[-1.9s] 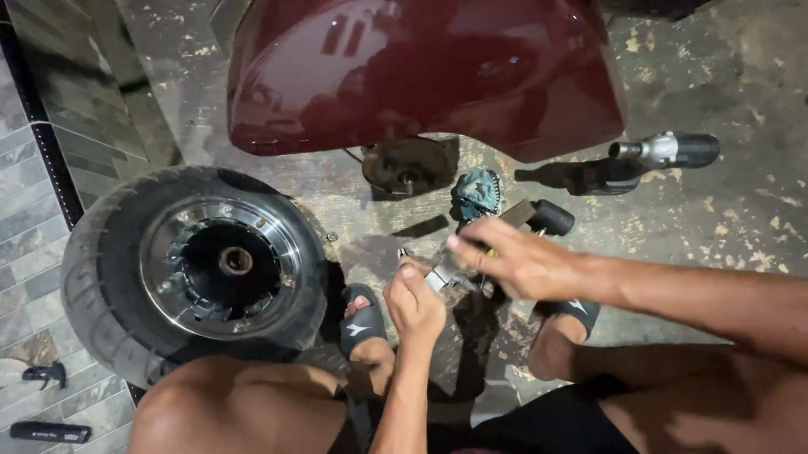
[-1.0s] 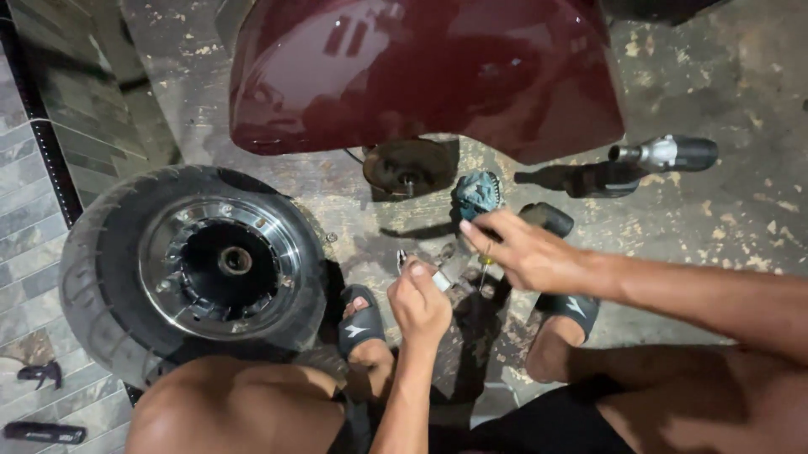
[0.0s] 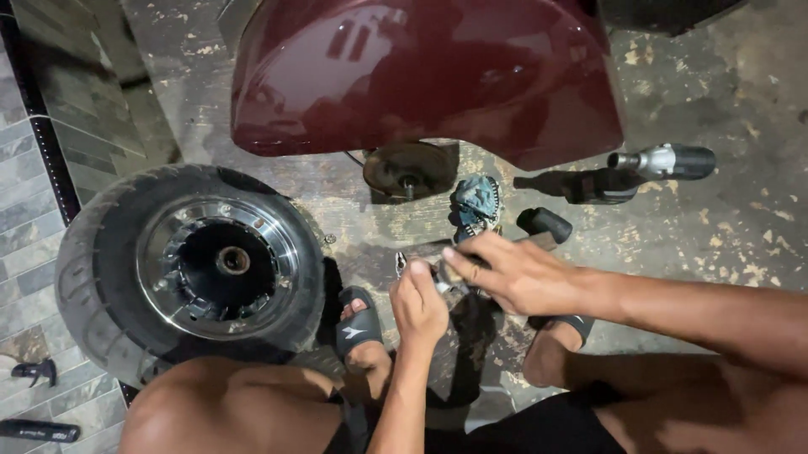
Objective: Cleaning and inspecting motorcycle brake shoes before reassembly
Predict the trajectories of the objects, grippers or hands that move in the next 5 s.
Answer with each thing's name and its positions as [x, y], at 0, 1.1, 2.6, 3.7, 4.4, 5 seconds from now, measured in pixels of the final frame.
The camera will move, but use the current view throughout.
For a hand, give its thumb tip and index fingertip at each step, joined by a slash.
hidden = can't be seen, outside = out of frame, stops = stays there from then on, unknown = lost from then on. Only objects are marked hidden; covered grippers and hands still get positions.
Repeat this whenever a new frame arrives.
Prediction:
long flat metal file: [508, 252] [507, 249] [490, 255] [503, 250] [491, 261] [501, 257]
left hand: [415, 265]/[437, 278] [442, 275]/[448, 268] [426, 268]/[447, 272] [427, 265]/[441, 286] [425, 261]/[441, 283] [426, 268]/[441, 280]
right hand: [477, 266]/[451, 246] [484, 254]/[466, 231] [488, 262]/[469, 238] [481, 255]/[472, 234] [484, 263]/[468, 247] [488, 265]/[471, 247]

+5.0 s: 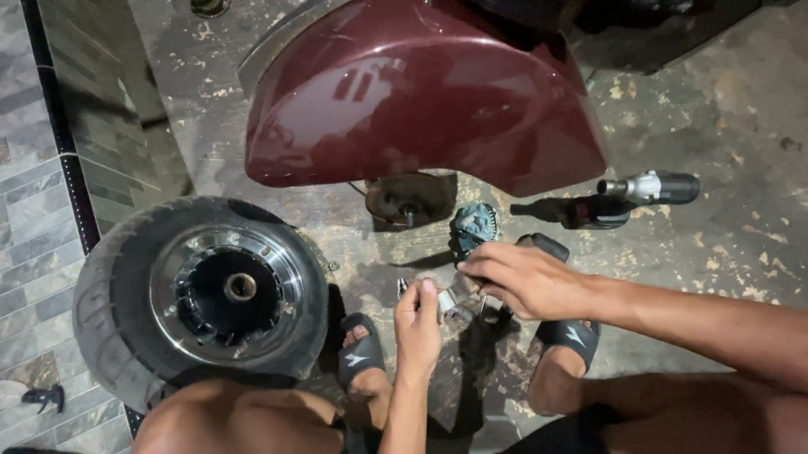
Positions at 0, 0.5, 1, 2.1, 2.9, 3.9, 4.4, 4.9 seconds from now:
curved silver brake shoe: [447, 301] [450, 300] [457, 302] [451, 291] [446, 292] [445, 294] [440, 295] [430, 272]
left hand: [427, 286]/[442, 297] [433, 289]/[441, 303] [437, 285]/[454, 297] [434, 283]/[450, 291] [425, 283]/[442, 296] [423, 284]/[441, 297] [415, 283]/[433, 290] [394, 285]/[414, 285]
right hand: [487, 281]/[470, 263] [498, 274]/[480, 255] [497, 278]/[473, 262] [491, 276]/[482, 257] [481, 286]/[466, 264] [481, 282]/[466, 257] [480, 273]/[465, 250] [488, 262]/[477, 233]

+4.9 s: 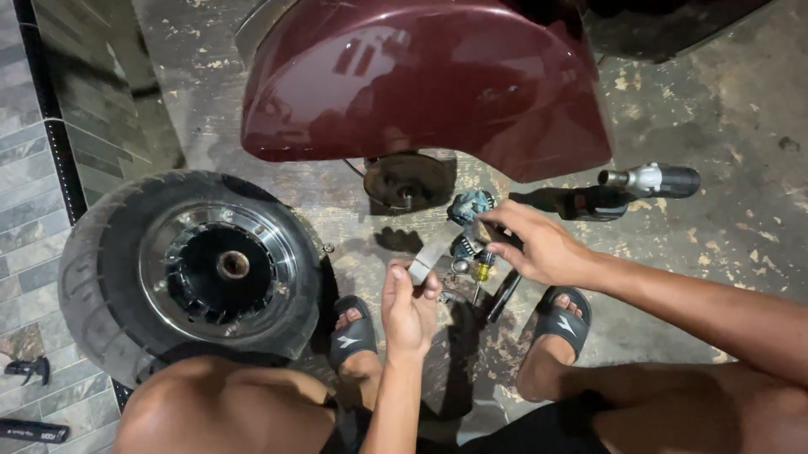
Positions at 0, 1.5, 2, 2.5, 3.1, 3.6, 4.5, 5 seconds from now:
curved silver brake shoe: [429, 255] [415, 240] [414, 246] [426, 250] [446, 257] [440, 253] [445, 249] [423, 238]
long flat metal file: [508, 245] [516, 257] [520, 286] [513, 281] [512, 297] [504, 292] [510, 292] [522, 279]
left hand: [393, 265]/[413, 267] [397, 267]/[401, 242] [394, 274]/[396, 260] [412, 263]/[416, 244] [440, 274]/[437, 250] [436, 277]/[429, 255] [440, 275]/[433, 251] [410, 263]/[411, 237]
right hand: [489, 247]/[479, 217] [495, 262]/[477, 221] [491, 268]/[471, 227] [484, 249]/[472, 200] [475, 255]/[478, 228] [463, 263]/[464, 245] [472, 258]/[474, 239] [498, 244]/[505, 216]

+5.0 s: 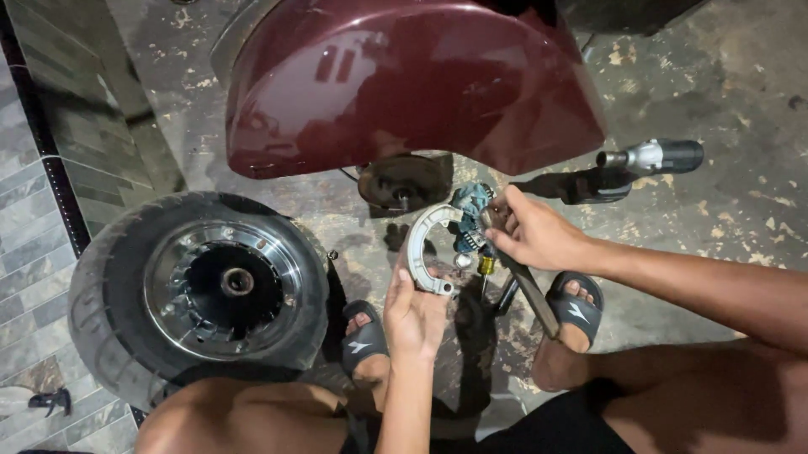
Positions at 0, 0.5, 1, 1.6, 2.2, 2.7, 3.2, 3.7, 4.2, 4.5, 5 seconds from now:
curved silver brake shoe: [417, 243] [422, 245] [442, 257] [446, 260] [444, 258] [458, 261] [456, 257] [453, 257] [437, 249] [434, 253] [443, 254]
long flat metal file: [521, 275] [523, 277] [526, 274] [521, 282] [518, 294] [534, 282] [521, 281] [541, 280] [541, 287] [540, 291] [539, 263]
left hand: [405, 269]/[406, 243] [407, 272]/[408, 249] [438, 277]/[431, 250] [445, 282]/[434, 255] [446, 279]/[435, 251] [455, 289]/[453, 259] [458, 287]/[452, 252] [455, 287]/[453, 252] [431, 281]/[429, 251] [421, 275]/[426, 249] [446, 277]/[436, 252]
right hand: [494, 241]/[498, 212] [486, 249]/[483, 216] [481, 246]/[479, 218] [468, 252]/[466, 230] [469, 264]/[468, 246] [491, 252]/[488, 225] [487, 251]/[484, 225] [492, 244]/[491, 225] [504, 252]/[485, 207] [502, 259]/[481, 217] [501, 253]/[479, 211]

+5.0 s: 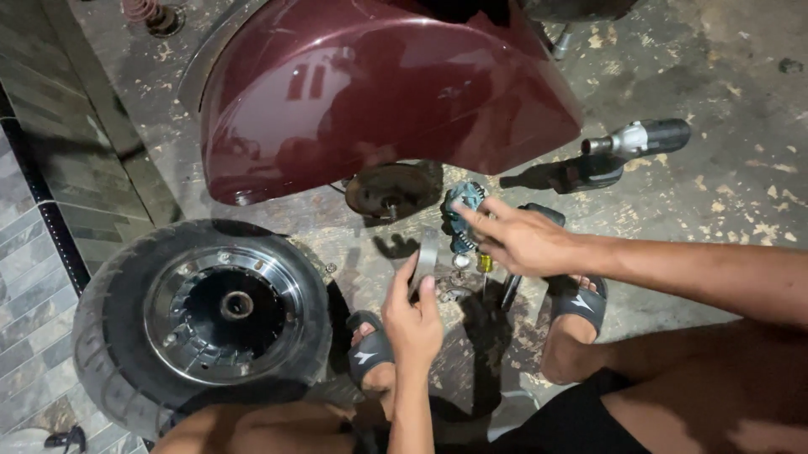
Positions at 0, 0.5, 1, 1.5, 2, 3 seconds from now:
curved silver brake shoe: [425, 257] [421, 266] [432, 262] [436, 262] [441, 262] [446, 259]
long flat metal file: [524, 257] [507, 240] [497, 237] [491, 240] [489, 229] [497, 234]
left hand: [431, 281]/[418, 256] [440, 289]/[415, 249] [431, 273]/[436, 251] [452, 284]/[421, 250] [467, 293]/[424, 255] [458, 290]/[425, 253]
right hand: [486, 251]/[460, 210] [480, 248]/[466, 215] [478, 247]/[461, 213] [467, 263]/[457, 249] [469, 265]/[461, 257] [468, 250]/[458, 231]

